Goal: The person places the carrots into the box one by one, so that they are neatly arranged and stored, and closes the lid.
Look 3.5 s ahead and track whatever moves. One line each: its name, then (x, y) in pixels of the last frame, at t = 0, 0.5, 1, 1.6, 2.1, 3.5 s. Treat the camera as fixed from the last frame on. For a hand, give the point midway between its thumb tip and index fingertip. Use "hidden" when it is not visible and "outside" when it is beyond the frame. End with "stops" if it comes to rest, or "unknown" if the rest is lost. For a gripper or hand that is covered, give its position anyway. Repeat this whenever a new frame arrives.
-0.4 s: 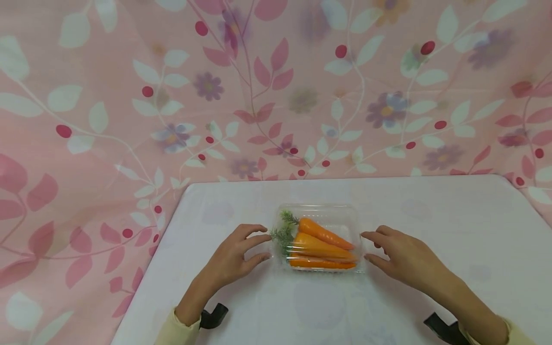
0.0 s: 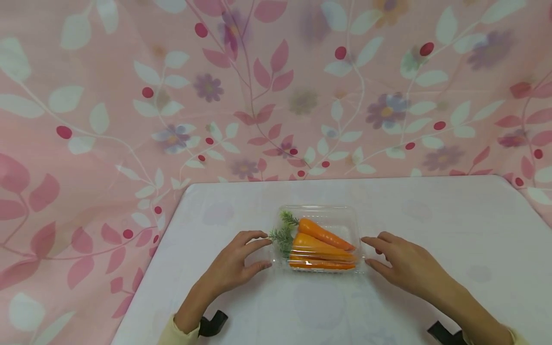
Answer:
right hand: (364, 256) (364, 257) (361, 263) (363, 270) stops

